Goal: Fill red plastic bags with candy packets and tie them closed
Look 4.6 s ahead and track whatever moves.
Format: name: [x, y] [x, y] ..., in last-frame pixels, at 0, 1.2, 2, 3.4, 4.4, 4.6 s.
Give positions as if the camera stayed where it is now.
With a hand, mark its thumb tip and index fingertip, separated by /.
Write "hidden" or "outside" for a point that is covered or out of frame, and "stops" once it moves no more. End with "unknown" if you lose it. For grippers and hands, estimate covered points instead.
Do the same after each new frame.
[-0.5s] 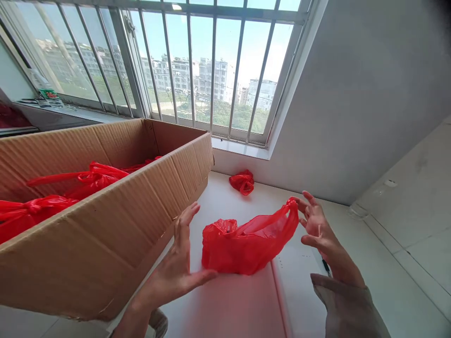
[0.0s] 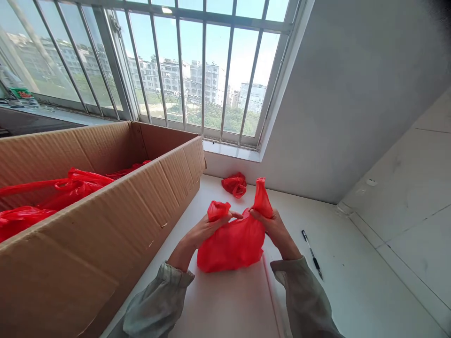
left hand: [233, 211]/[236, 219] [247, 222]/[243, 226] [242, 231]/[241, 226] [206, 227]/[201, 246] [216, 219]/[219, 244] [210, 214]/[210, 239]
right hand: [251, 209]/[249, 213] [226, 216]/[229, 214] [252, 218]/[247, 207] [261, 231]/[258, 237] [249, 231]/[252, 236] [253, 230]/[256, 236]

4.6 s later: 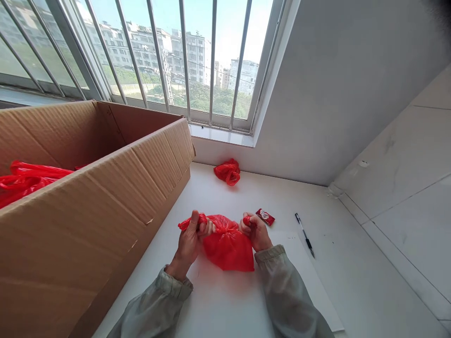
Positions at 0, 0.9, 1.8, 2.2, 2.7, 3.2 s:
red plastic bag of candy: [228, 244] [227, 244] [230, 252] [227, 263] [222, 254] [227, 258]
right hand: [247, 220]/[250, 225] [249, 215]/[248, 219] [241, 219]/[240, 224] [219, 236]/[212, 221] [230, 245]/[234, 260] [223, 226]/[215, 228]

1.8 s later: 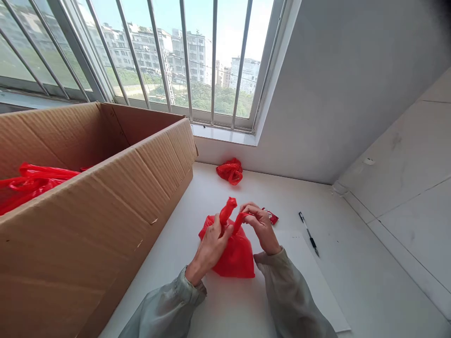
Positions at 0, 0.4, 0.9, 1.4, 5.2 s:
red plastic bag of candy: [233, 252] [232, 262] [226, 253] [230, 256] [99, 149]
red plastic bag of candy: [230, 171] [230, 171] [230, 171] [230, 171] [215, 188]
left hand: [232, 225]/[225, 230] [233, 232]/[231, 240] [229, 232]/[232, 234] [226, 242]/[226, 242] [211, 262]/[214, 267]
right hand: [244, 218]/[243, 223] [223, 235]/[216, 221] [233, 244]/[238, 259] [226, 226]/[218, 227] [237, 190]/[228, 186]

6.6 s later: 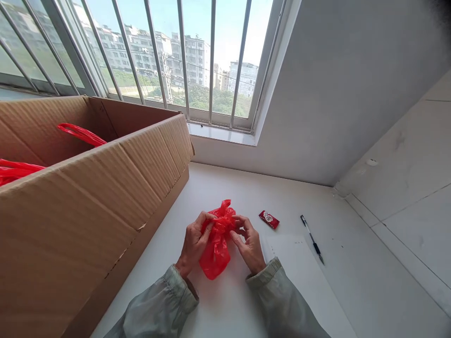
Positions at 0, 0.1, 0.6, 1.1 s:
red plastic bag of candy: [218, 242] [215, 243] [225, 233] [229, 228]
left hand: [215, 222]/[217, 225] [211, 219]/[212, 223] [219, 237]/[227, 222] [184, 213]/[184, 212]
right hand: [232, 232]/[230, 220] [234, 230]/[231, 227] [237, 235]/[231, 221] [268, 219]/[269, 215]

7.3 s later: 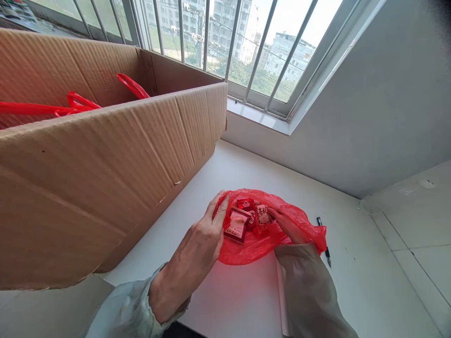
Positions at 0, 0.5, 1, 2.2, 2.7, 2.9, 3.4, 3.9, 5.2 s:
red plastic bag of candy: [257, 230] [255, 228] [256, 228] [256, 233] [257, 230] [258, 224] [259, 229] [254, 232] [262, 254]
pink and red candy box: [237, 224] [237, 224] [237, 224] [244, 220] [244, 218] [237, 217] [237, 222] [235, 226] hidden
left hand: [217, 226]/[232, 193] [221, 225]/[234, 196] [219, 225]/[235, 195] [228, 229]/[240, 223] [224, 222]/[241, 214] [210, 218]/[235, 200] [204, 224]/[232, 212] [210, 218]/[212, 229] [247, 232]/[250, 246]

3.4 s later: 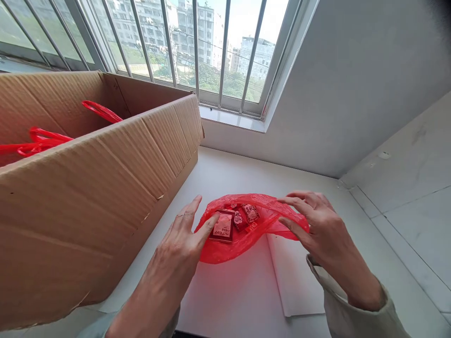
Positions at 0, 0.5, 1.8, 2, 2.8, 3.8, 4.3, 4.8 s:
red plastic bag of candy: [243, 227] [239, 231] [244, 249] [243, 251] [231, 297] [229, 288] [242, 278] [243, 281]
left hand: [192, 233]/[217, 217] [197, 227]/[201, 237] [226, 232]/[233, 244] [231, 204]/[228, 218] [235, 252]/[233, 253] [247, 232]/[251, 240] [232, 249]/[235, 259] [234, 250]/[237, 262]
right hand: [282, 218]/[277, 204] [290, 206]/[285, 189] [281, 225]/[281, 226] [269, 220]/[271, 221] [238, 249]/[229, 255] [265, 274]/[264, 276] [247, 231]/[227, 223] [257, 230]/[244, 239]

